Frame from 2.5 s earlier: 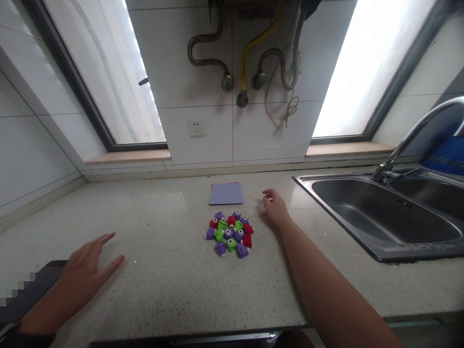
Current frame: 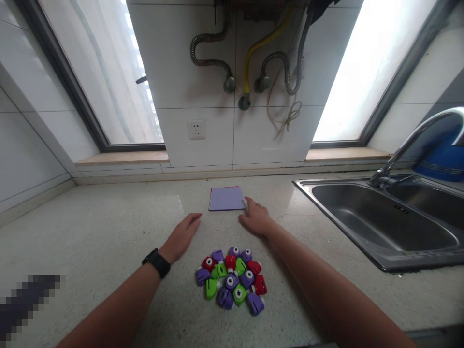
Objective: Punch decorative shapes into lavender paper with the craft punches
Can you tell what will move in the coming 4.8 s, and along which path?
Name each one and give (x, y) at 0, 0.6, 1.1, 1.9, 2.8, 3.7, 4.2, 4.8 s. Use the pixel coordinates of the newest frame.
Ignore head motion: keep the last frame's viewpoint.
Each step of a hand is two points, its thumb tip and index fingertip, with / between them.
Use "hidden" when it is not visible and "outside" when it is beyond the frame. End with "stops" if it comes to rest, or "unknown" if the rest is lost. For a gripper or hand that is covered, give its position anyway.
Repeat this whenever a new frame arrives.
stack of colored paper: (227, 198) (226, 202) (227, 220) (227, 220) (225, 222) stops
lavender paper sheet: (227, 197) (226, 201) (227, 219) (227, 220) (227, 218) (224, 207) (213, 229) (210, 217)
left hand: (200, 221)/(201, 214) (215, 220)/(208, 202) (207, 242)/(207, 222) (205, 235)/(208, 234) (205, 236)/(208, 232) (193, 220)/(212, 231) (203, 232)/(209, 225) (207, 233)/(210, 228)
right hand: (242, 216)/(245, 199) (242, 219)/(242, 200) (251, 224)/(248, 217) (245, 234)/(241, 217) (245, 233)/(240, 225) (249, 216)/(242, 212) (242, 225)/(234, 222) (243, 222)/(238, 219)

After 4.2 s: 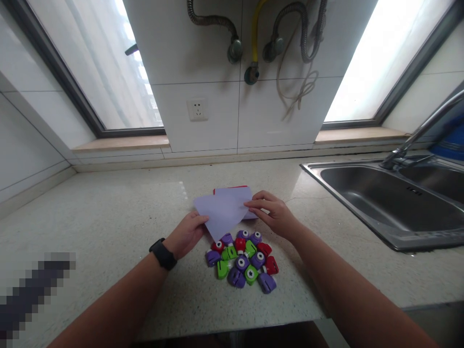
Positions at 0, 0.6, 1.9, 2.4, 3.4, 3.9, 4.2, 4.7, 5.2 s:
lavender paper sheet: (221, 213) (218, 201) (213, 204) (211, 204) (212, 205) (212, 205) (213, 207) (210, 205) (217, 204)
purple craft punch: (243, 235) (243, 235) (243, 232) (249, 206) (257, 199) (260, 192) (261, 192) (262, 199) (258, 200)
left hand: (212, 216)/(217, 209) (215, 217)/(218, 212) (214, 214)/(216, 206) (212, 212)/(214, 207) (213, 213)/(214, 207) (213, 213)/(214, 208) (214, 214)/(214, 212) (212, 213)/(184, 191) (214, 213)/(204, 197)
right hand: (253, 209)/(244, 206) (253, 205)/(248, 203) (248, 234)/(239, 231) (251, 208)/(248, 204) (255, 207)/(253, 191) (266, 189)/(260, 189) (263, 194)/(262, 187) (261, 211)/(263, 196) (255, 212)/(259, 197)

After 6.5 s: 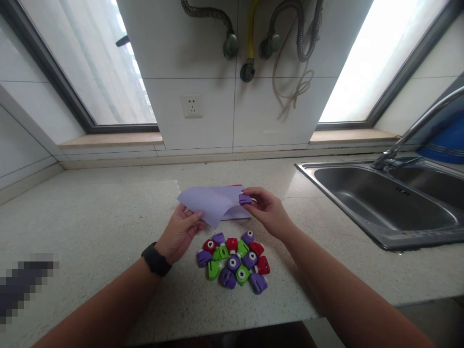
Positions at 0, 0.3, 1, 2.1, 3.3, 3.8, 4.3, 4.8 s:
purple craft punch: (245, 200) (242, 202) (244, 198) (243, 200) (240, 204) (238, 204) (236, 207) (234, 213)
left hand: (204, 213)/(199, 198) (206, 213)/(200, 199) (205, 212)/(200, 198) (202, 219)/(207, 211) (205, 219)/(207, 216) (205, 219)/(208, 216) (205, 220)/(209, 218) (207, 222)/(210, 219)
right hand: (244, 207)/(245, 194) (246, 209)/(241, 205) (243, 207)/(246, 197) (247, 199)/(242, 192) (237, 214)/(239, 203) (238, 214)/(238, 199) (237, 216)/(233, 202) (236, 223)/(230, 207)

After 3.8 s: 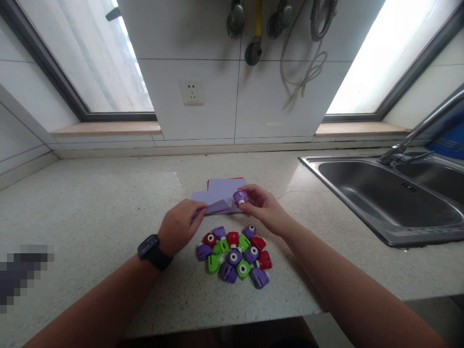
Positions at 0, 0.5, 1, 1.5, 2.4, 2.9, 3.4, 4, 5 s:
purple craft punch: (240, 197) (239, 201) (236, 207) (235, 208) (234, 211) (234, 213) (233, 215) (233, 216) (231, 210)
right hand: (240, 207)/(240, 192) (239, 210)/(235, 195) (238, 216)/(232, 200) (239, 218)/(232, 202) (238, 218)/(230, 208) (236, 219)/(230, 210) (234, 222)/(229, 213) (234, 223)/(229, 213) (237, 218)/(232, 215)

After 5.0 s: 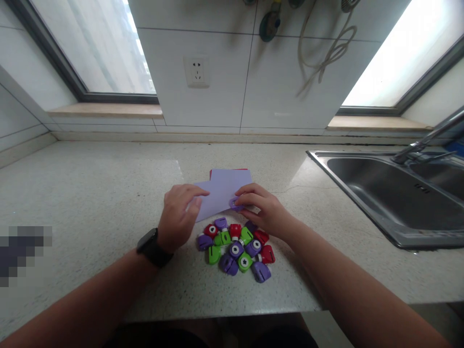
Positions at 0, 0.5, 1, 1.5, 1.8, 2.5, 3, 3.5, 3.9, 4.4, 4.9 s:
lavender paper sheet: (212, 198) (212, 196) (212, 196) (207, 189) (208, 185) (205, 181) (202, 178) stops
purple craft punch: (235, 202) (238, 199) (238, 200) (247, 190) (248, 189) (241, 194) (241, 196) (241, 195) (242, 195) (241, 194) (243, 189)
left hand: (199, 198)/(206, 195) (208, 205)/(191, 194) (207, 203)/(192, 190) (201, 190)/(200, 184) (201, 190)/(201, 182) (201, 190)/(199, 180) (199, 189)/(196, 178) stops
right hand: (240, 210)/(236, 207) (241, 206)/(236, 201) (241, 196)/(238, 199) (246, 193)/(246, 185) (250, 188)/(249, 183) (243, 192)/(241, 192) (241, 195)/(240, 194) (242, 194)/(239, 192) (243, 193)/(241, 191) (243, 193)/(240, 192) (245, 194)/(244, 184)

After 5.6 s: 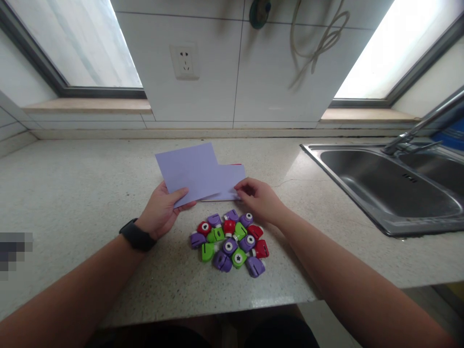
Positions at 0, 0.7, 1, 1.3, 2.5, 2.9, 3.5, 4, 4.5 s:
purple craft punch: (231, 216) (232, 214) (232, 212) (232, 211) (236, 194) (236, 193) (233, 195) stops
right hand: (237, 194)/(234, 192) (231, 219)/(237, 220) (232, 215)/(237, 218) (230, 217)/(231, 213) (238, 193)/(237, 193) (238, 191)/(237, 192) (233, 195)/(233, 193) stops

